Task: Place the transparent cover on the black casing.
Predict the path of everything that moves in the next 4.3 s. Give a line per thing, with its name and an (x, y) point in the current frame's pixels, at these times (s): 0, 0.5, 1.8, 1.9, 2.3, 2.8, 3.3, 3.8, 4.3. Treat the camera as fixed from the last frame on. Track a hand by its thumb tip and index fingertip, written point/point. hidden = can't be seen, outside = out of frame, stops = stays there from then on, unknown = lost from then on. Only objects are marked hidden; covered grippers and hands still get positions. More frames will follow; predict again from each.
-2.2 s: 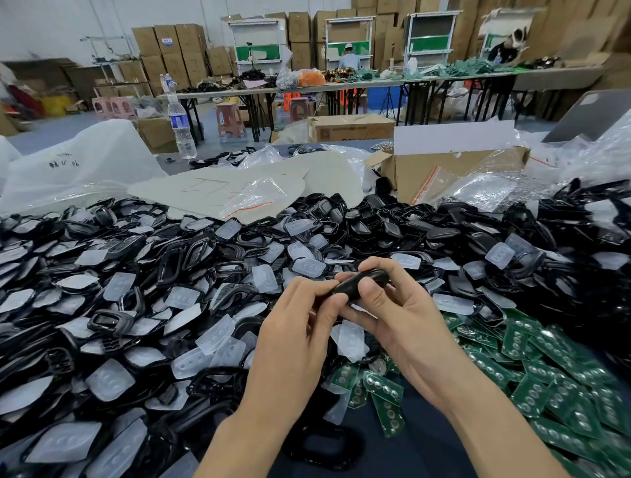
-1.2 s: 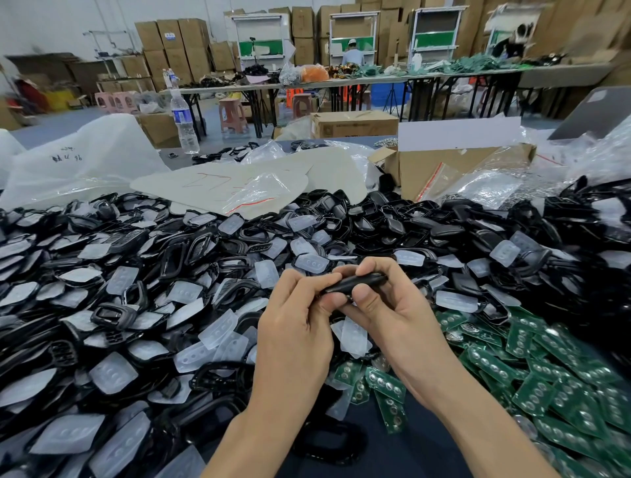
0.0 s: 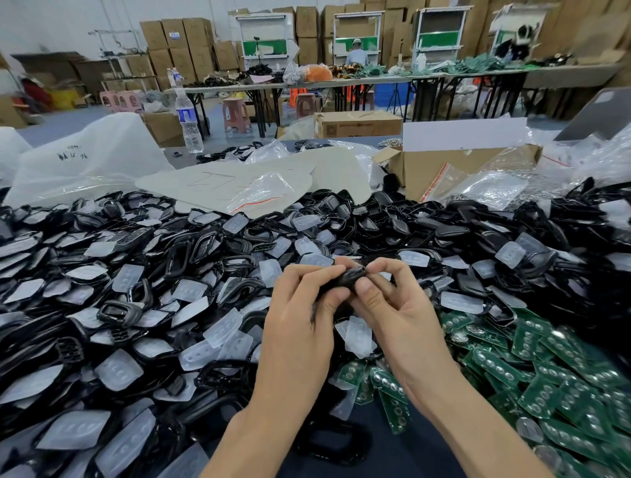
assembled black key fob: (343, 279) (344, 283) (347, 280) (346, 279) (343, 283) (345, 286) (340, 290) (338, 303) (346, 281)
left hand: (336, 285)/(342, 264) (347, 290)/(354, 268) (348, 287)/(361, 260) (350, 286)/(360, 261) (346, 289)/(359, 266) (341, 290)/(353, 266) (339, 280)/(348, 269) (329, 272)/(353, 287) (346, 284)/(347, 269)
right hand: (363, 279)/(365, 267) (356, 285)/(360, 287) (360, 280)/(369, 281) (361, 281)/(370, 282) (353, 286)/(363, 287) (351, 290)/(359, 290) (356, 280)/(353, 274) (348, 294)/(357, 289) (366, 279)/(376, 276)

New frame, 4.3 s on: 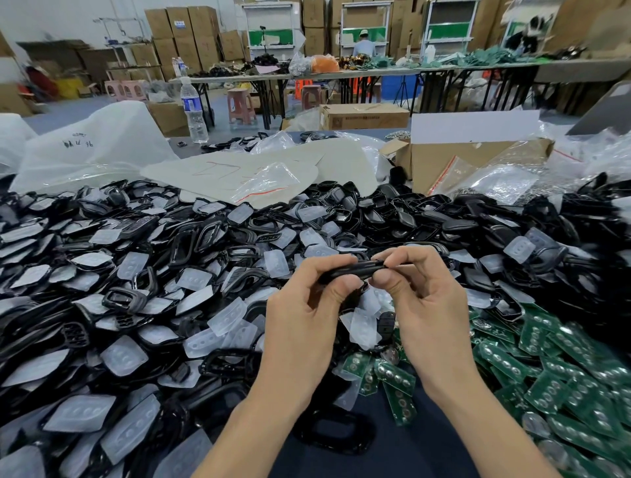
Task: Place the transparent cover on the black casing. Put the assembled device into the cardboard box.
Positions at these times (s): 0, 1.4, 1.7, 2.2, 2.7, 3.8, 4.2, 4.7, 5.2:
assembled black key fob: (353, 271) (353, 275) (353, 277) (351, 277) (352, 279) (345, 288) (346, 288) (347, 277) (342, 275)
left hand: (353, 274)/(355, 259) (353, 283)/(358, 265) (341, 287)/(355, 270) (348, 286)/(361, 272) (348, 289)/(358, 266) (343, 297)/(351, 266) (337, 302)/(357, 275) (345, 291)/(345, 254) (340, 273)/(348, 258)
right hand: (373, 270)/(384, 266) (367, 275)/(376, 271) (366, 278)/(371, 274) (365, 278)/(369, 272) (359, 284)/(365, 277) (358, 291)/(351, 291) (362, 291)/(350, 291) (359, 276)/(344, 263) (361, 277)/(352, 259)

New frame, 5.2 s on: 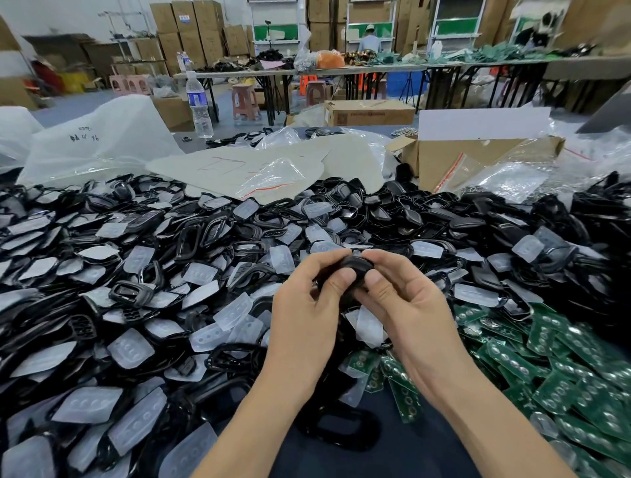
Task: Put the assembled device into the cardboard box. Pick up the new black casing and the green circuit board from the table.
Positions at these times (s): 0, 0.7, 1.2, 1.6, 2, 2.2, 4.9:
assembled black key fob: (350, 271) (351, 272) (350, 275) (355, 275) (341, 300) (333, 300) hidden
left hand: (347, 270)/(357, 254) (355, 273)/(370, 258) (348, 278)/(367, 266) (349, 269)/(365, 261) (331, 270)/(364, 274) (324, 267)/(355, 269) (413, 407)/(394, 337)
right hand: (369, 273)/(360, 256) (360, 275)/(368, 262) (365, 278)/(369, 273) (368, 271)/(372, 268) (350, 289)/(348, 286) (340, 291)/(344, 294) unknown

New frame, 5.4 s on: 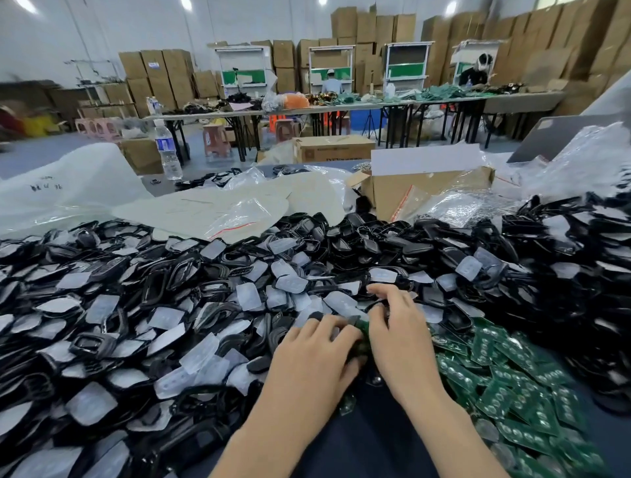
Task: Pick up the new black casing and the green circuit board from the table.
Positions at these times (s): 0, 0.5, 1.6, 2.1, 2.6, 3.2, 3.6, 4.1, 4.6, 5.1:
green circuit board: (359, 326) (306, 282) (293, 286) (294, 286) (293, 286) (294, 287) (294, 288) (308, 293) stops
black casing half: hidden hidden hidden hidden (394, 243) (355, 294) (334, 307) (316, 287) stops
left hand: (359, 369)/(354, 348) (296, 285)/(316, 298) (286, 290)/(294, 277) (289, 293)/(296, 277) (290, 294)/(295, 278) (284, 291)/(296, 279) (290, 292)/(299, 280) (298, 290)/(295, 283) stops
right hand: (377, 303)/(365, 286) (371, 305)/(361, 290) (371, 272)/(363, 270) (398, 244)/(402, 220) (399, 254)/(409, 259) (351, 272)/(338, 275) (342, 284)/(312, 291) (326, 296)/(320, 279) (321, 298)/(312, 279) (317, 299)/(310, 279)

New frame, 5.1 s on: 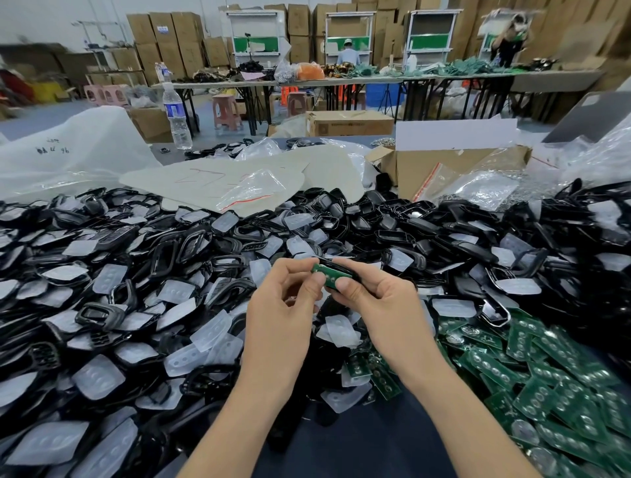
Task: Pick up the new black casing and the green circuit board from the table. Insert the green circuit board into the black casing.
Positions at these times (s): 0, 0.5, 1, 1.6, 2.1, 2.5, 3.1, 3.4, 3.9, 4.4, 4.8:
green circuit board: (332, 276) (328, 273) (328, 273) (325, 272) (328, 271) (328, 272) (327, 273) (323, 273) (366, 314) (418, 433) (410, 426)
black casing half: (338, 271) (333, 269) (330, 269) (327, 269) (329, 269) (329, 270) (328, 271) (325, 273) (370, 318) (418, 437) (414, 431)
left hand: (319, 272)/(323, 263) (320, 269)/(312, 260) (320, 270)/(313, 247) (320, 271)/(316, 251) (319, 271)/(316, 253) (320, 272)/(316, 255) (318, 274)/(319, 254) (310, 270)/(313, 253) (353, 309)/(364, 294) (420, 415)/(419, 392) (415, 367)/(422, 367)
right hand: (339, 281)/(332, 258) (333, 280)/(326, 260) (334, 280)/(326, 258) (338, 270)/(328, 258) (335, 276)/(323, 261) (335, 273)/(324, 260) (336, 280)/(326, 262) (348, 276)/(328, 266) (389, 248)/(363, 245) (410, 246)/(388, 241) (404, 246)/(381, 244)

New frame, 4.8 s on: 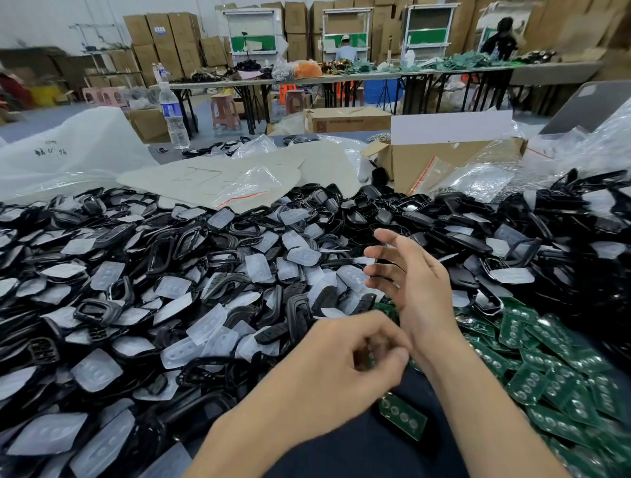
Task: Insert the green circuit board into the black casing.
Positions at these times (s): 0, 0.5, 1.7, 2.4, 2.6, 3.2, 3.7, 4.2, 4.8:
black cover with translucent button pad: hidden hidden hidden (179, 305) (177, 303) (309, 263) (343, 269) (347, 272) (347, 275)
left hand: (405, 354)/(412, 354) (314, 248)/(323, 253) (183, 232)/(186, 236) (179, 308)/(179, 302) (179, 306)/(172, 299) (308, 257)/(311, 256) (325, 274)/(345, 260) (330, 281)/(351, 264) (327, 282)/(357, 266)
right hand: (396, 237)/(373, 235) (411, 237)/(390, 231) (262, 195)/(243, 201) (183, 291)/(200, 285) (184, 290)/(189, 285) (318, 253)/(311, 258) (349, 262)/(336, 264) (348, 271)/(342, 260) (364, 259)/(341, 256)

